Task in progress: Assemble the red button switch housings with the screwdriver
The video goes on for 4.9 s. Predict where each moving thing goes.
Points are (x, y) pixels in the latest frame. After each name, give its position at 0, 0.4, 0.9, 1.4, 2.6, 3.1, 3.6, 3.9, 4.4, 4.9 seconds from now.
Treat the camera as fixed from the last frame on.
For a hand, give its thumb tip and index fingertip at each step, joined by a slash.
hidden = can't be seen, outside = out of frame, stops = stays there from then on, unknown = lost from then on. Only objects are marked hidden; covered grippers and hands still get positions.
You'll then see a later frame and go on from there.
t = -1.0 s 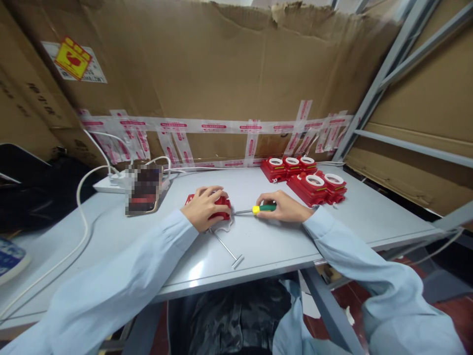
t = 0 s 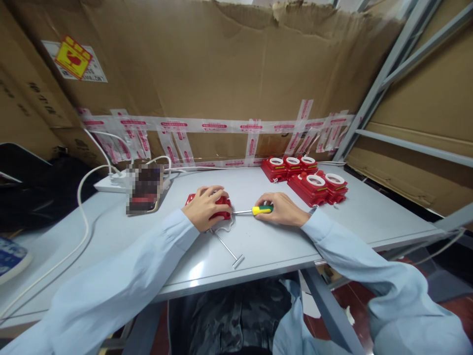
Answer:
green and yellow screwdriver: (256, 210) (256, 209) (255, 209) (257, 208) (265, 199) (253, 227) (232, 251) (231, 258) (231, 259) (235, 262)
red button switch housing: (211, 207) (211, 207) (211, 207) (211, 207) (207, 205) (208, 205) (210, 204) (221, 210) stops
small metal hammer with chain: (228, 251) (228, 251) (228, 251) (228, 251) (236, 251) (237, 251) (216, 250) (216, 260) (215, 259) (220, 267)
left hand: (222, 214)/(231, 213) (222, 214)/(231, 213) (222, 214)/(230, 212) (221, 214)/(232, 209) (235, 230)/(234, 233) (206, 212)/(211, 186) (212, 214)/(213, 189) (222, 222)/(224, 193) stops
right hand: (257, 216)/(256, 210) (256, 214)/(254, 208) (251, 214)/(252, 207) (255, 213)/(252, 207) (262, 204)/(261, 198) (238, 238)/(244, 228) (235, 258)/(224, 254) (232, 266)/(225, 263) (226, 272)/(230, 262) (237, 272)/(231, 268)

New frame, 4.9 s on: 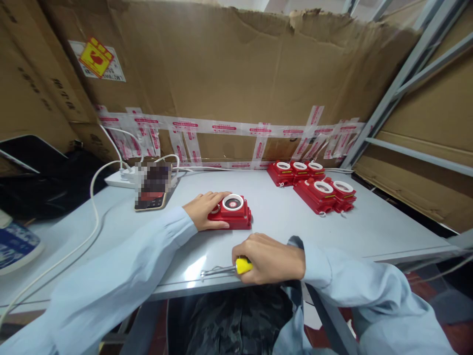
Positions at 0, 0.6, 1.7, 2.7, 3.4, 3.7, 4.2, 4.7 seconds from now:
green and yellow screwdriver: (241, 266) (277, 199) (245, 242) (275, 178) (285, 165) (259, 185) (256, 188) (251, 189)
small metal hammer with chain: (225, 270) (238, 272) (235, 267) stops
left hand: (229, 225)/(232, 196) (227, 219)/(226, 188) (226, 221)/(231, 192) (228, 221)/(232, 193) (230, 224)/(234, 195) stops
right hand: (242, 276)/(237, 271) (265, 189)/(262, 179) (242, 273)/(233, 251) (273, 185)/(271, 175) (260, 166)/(263, 174) (248, 196)/(263, 198) (244, 198)/(259, 200) (241, 199)/(256, 201)

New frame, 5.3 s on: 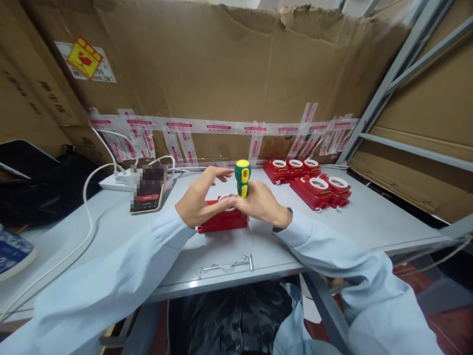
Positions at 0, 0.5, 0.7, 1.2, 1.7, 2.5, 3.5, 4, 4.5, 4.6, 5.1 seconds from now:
left hand: (236, 197)/(234, 173) (251, 179)/(241, 170) (252, 182)/(241, 173) (245, 222)/(241, 208) stops
right hand: (228, 198)/(243, 205) (233, 200)/(247, 196) (236, 178)/(246, 165) (235, 170)/(240, 171) (242, 183)/(239, 172) (237, 178)/(233, 169) (237, 183)/(231, 162) (239, 178)/(234, 171) (245, 191)/(235, 173) (237, 184)/(238, 174) (243, 188)/(235, 167)

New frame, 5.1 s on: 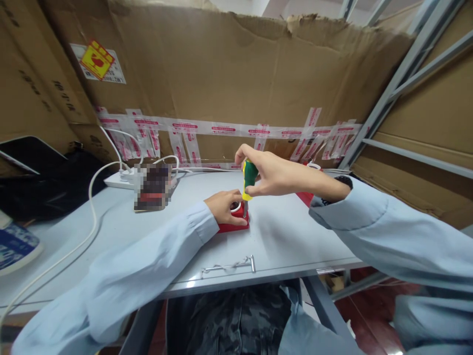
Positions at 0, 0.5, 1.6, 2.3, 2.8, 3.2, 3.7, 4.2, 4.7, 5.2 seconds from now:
green and yellow screwdriver: (248, 191) (248, 190) (253, 183) (256, 181) (245, 183) stops
right hand: (247, 189)/(239, 168) (245, 184)/(244, 168) (252, 174)/(248, 156) (255, 173)/(251, 154) (244, 175)/(241, 158) (244, 176)/(240, 159) (238, 176)/(234, 161) (230, 170)/(239, 159) (236, 178)/(234, 166) (232, 172)/(237, 162)

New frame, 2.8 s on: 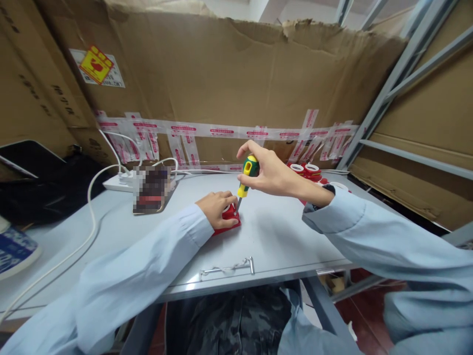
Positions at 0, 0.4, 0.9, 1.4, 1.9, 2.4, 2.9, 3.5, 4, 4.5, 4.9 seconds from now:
right hand: (243, 178)/(240, 161) (243, 178)/(239, 161) (237, 178)/(233, 163) (230, 172)/(238, 161) (236, 180)/(234, 168) (231, 174)/(236, 164) (237, 177)/(235, 167) (239, 176)/(237, 160) (233, 180)/(233, 167) (236, 179)/(234, 170) (233, 180)/(236, 169)

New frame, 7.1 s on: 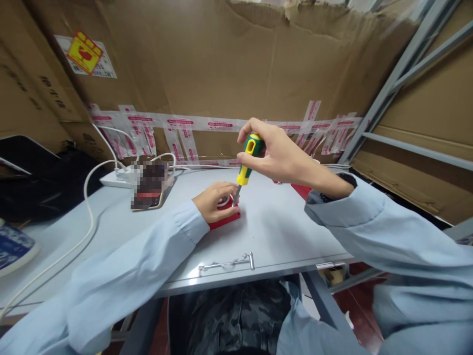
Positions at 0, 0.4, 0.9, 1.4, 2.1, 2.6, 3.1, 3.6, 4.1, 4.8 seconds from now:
green and yellow screwdriver: (245, 171) (259, 172) (258, 167) (259, 170) (260, 172) (253, 172) (251, 176) (245, 179) stops
left hand: (239, 208)/(235, 204) (239, 257)/(229, 250) (234, 220)/(231, 200) (230, 239)/(233, 234) (232, 222)/(232, 212) (229, 230)/(237, 200) stops
right hand: (243, 156)/(242, 146) (257, 153)/(261, 143) (256, 151)/(260, 144) (260, 155)/(266, 150) (259, 159)/(265, 154) (249, 154)/(252, 150) (247, 159)/(249, 156) (238, 156)/(248, 156) (236, 171)/(239, 165) (240, 173)/(232, 165)

